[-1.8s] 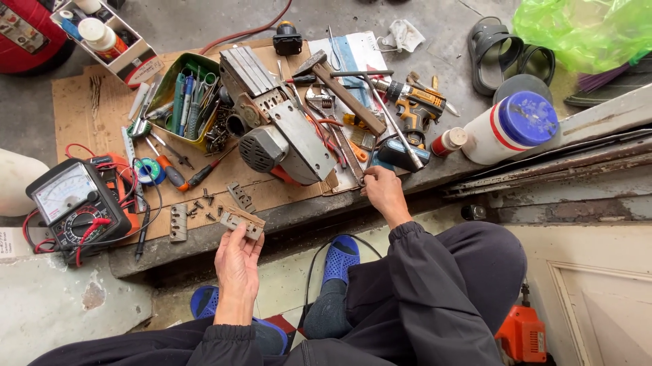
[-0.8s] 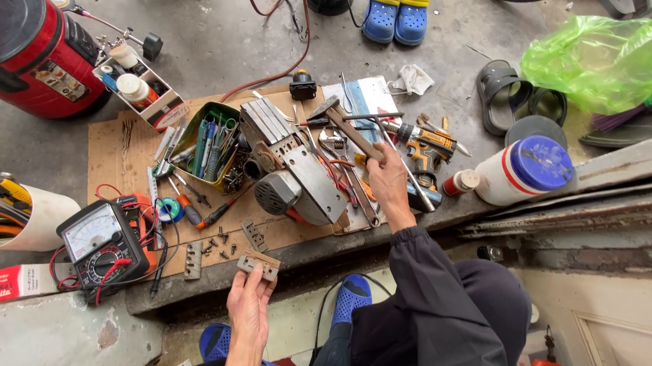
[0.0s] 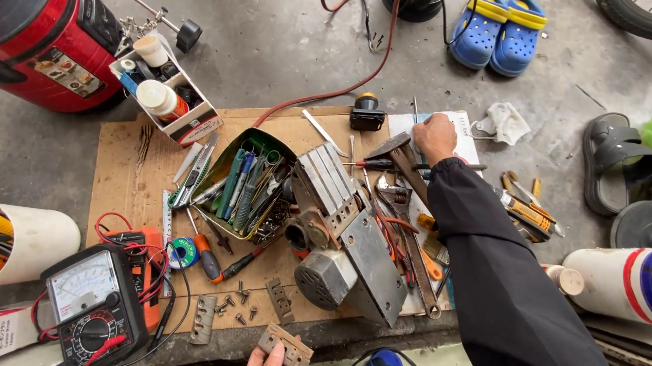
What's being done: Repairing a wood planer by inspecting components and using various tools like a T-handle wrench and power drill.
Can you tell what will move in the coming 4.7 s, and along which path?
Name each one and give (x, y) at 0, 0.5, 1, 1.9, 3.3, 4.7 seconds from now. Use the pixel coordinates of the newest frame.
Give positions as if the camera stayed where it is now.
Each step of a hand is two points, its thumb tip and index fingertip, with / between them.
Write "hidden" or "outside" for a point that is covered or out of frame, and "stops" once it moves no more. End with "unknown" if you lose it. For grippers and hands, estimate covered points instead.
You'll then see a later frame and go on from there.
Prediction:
metal planer blade holder with holes: (285, 347) (279, 318) (276, 350) (289, 330) (288, 335) (243, 344)
thin metal scraper blade: (416, 114) (385, 202) outside outside hidden (269, 357)
left hand: (273, 333)/(273, 316) (275, 309)/(254, 305) (271, 357)/(273, 338) (286, 333)/(287, 325) (288, 337)/(290, 330) (248, 352)/(241, 342)
right hand: (421, 127)/(422, 129) (494, 77)/(498, 77) outside outside (291, 360)/(286, 350) (290, 363)/(285, 351)

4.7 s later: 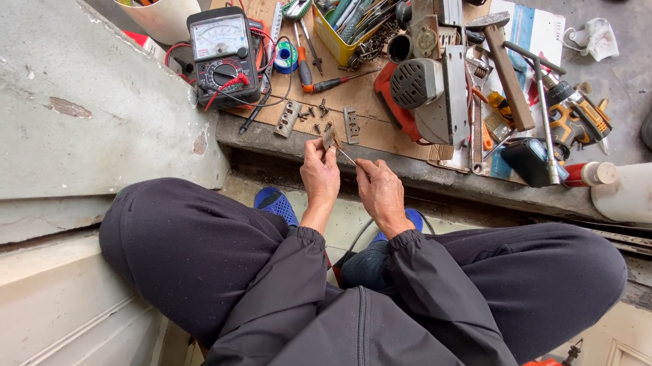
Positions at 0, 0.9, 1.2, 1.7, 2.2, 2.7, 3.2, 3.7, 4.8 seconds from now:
thin metal scraper blade: (346, 157) (366, 163) (364, 162) (351, 162) (338, 151) (346, 153) (331, 145) (326, 142) (330, 145)
left hand: (331, 147)/(326, 141) (329, 144)/(321, 144) (326, 152)/(315, 152) (327, 152)/(315, 152) (325, 153)/(313, 149) (324, 150)/(314, 146) (325, 151)/(316, 148) stops
right hand: (359, 169)/(355, 163) (374, 177)/(370, 169) (373, 177)/(370, 168) (364, 175)/(358, 168) (353, 167)/(347, 157) (367, 165)/(361, 161) (351, 158)/(343, 153) (339, 154)/(335, 150) (346, 157)/(342, 154)

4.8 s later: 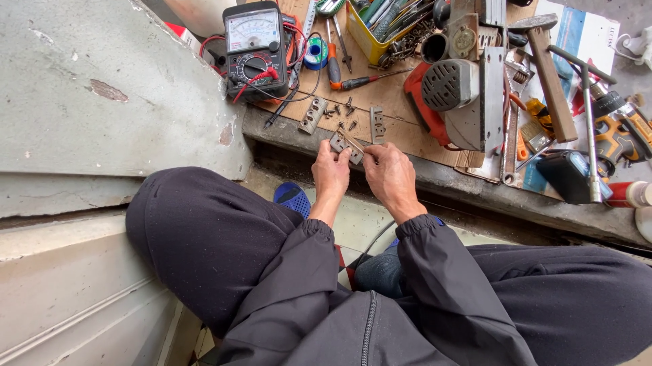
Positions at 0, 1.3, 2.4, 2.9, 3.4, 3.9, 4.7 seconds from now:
metal planer blade holder with holes: (347, 146) (349, 144) (339, 150) (347, 157) (348, 156) (351, 157) (389, 177)
thin metal scraper blade: (352, 143) (361, 148) (389, 165) (367, 159) (373, 160) (370, 158) (415, 153)
left hand: (349, 151)/(339, 147) (349, 149)/(341, 143) (348, 152)/(338, 153) (348, 160)/(333, 153) (347, 159)/(330, 155) (351, 160)/(338, 153) (389, 180)/(385, 167)
right hand: (368, 157)/(363, 153) (377, 161)/(371, 157) (398, 177)/(395, 173) (376, 175)/(373, 170) (378, 177)/(377, 176) (375, 173)/(375, 171) (400, 170)/(400, 159)

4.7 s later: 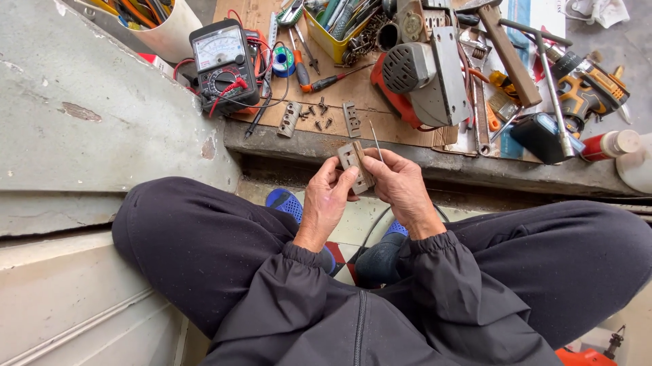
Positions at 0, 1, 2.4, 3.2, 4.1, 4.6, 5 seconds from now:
metal planer blade holder with holes: (356, 167) (363, 170) (360, 170) (363, 174) (332, 150) (322, 149) (317, 146)
thin metal scraper blade: (376, 140) (385, 138) (385, 139) (392, 133) (354, 154) (345, 165) (345, 166)
left hand: (356, 169)/(352, 159) (362, 176)/(357, 159) (360, 172)/(359, 162) (362, 176)/(364, 166) (332, 152)/(332, 150) (321, 150)/(319, 144) (315, 147)/(311, 142)
right hand: (364, 158)/(363, 149) (370, 156)/(370, 155) (372, 163)/(370, 153) (380, 159)/(380, 161) (362, 156)/(351, 182) (358, 175)/(350, 159) (359, 178)/(351, 159)

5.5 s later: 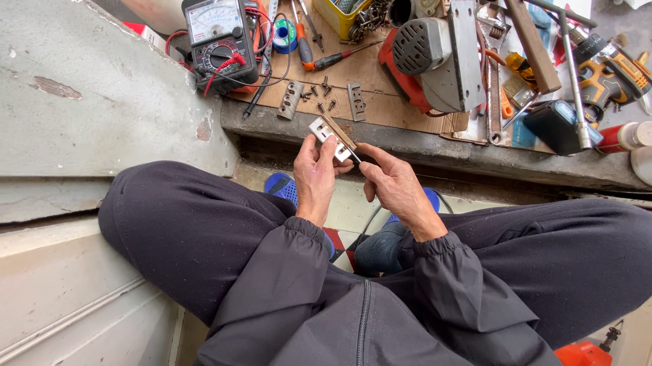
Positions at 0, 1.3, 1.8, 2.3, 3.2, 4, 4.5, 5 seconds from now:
metal planer blade holder with holes: (332, 137) (337, 131) (342, 134) (324, 105) (373, 117) (332, 98) (251, 94) (320, 122)
thin metal scraper blade: (352, 154) (360, 153) (360, 149) (378, 139) (418, 133) (410, 150) (410, 134) (404, 116)
left hand: (331, 138)/(327, 131) (335, 131)/(335, 123) (338, 134)/(343, 131) (327, 112)/(313, 103) (373, 122)/(371, 116) (334, 100)/(325, 103) (251, 76)/(245, 89) (296, 117)/(315, 116)
right hand: (364, 166)/(359, 145) (375, 165)/(369, 170) (371, 159)/(366, 164) (386, 155)/(382, 158) (422, 151)/(417, 147) (411, 167)/(408, 171) (408, 150)/(407, 150) (411, 131)/(410, 132)

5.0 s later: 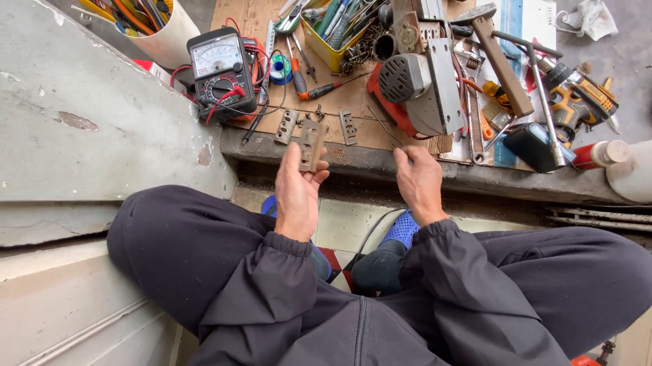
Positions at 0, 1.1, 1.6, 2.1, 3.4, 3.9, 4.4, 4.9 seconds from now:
metal planer blade holder with holes: (311, 145) (342, 154) (304, 147) (309, 147) (326, 149) (340, 131) (328, 141) (312, 135)
thin metal scraper blade: (390, 138) (383, 124) hidden hidden hidden hidden hidden hidden
yellow and black cordless drill: (575, 102) (575, 102) (575, 102) (556, 116) (569, 112) (579, 129) (599, 163) (443, 186)
left hand: (288, 141)/(307, 139) (332, 154)/(336, 148) (305, 140)/(301, 146) (310, 147)/(309, 149) (324, 149)/(326, 151) (331, 127)/(337, 128) (337, 144)/(327, 137) (320, 144)/(313, 132)
right hand: (397, 152)/(396, 153) (363, 169)/(362, 151) (403, 159)/(397, 132) (549, 80)/(540, 89) (539, 110)/(542, 125) unknown

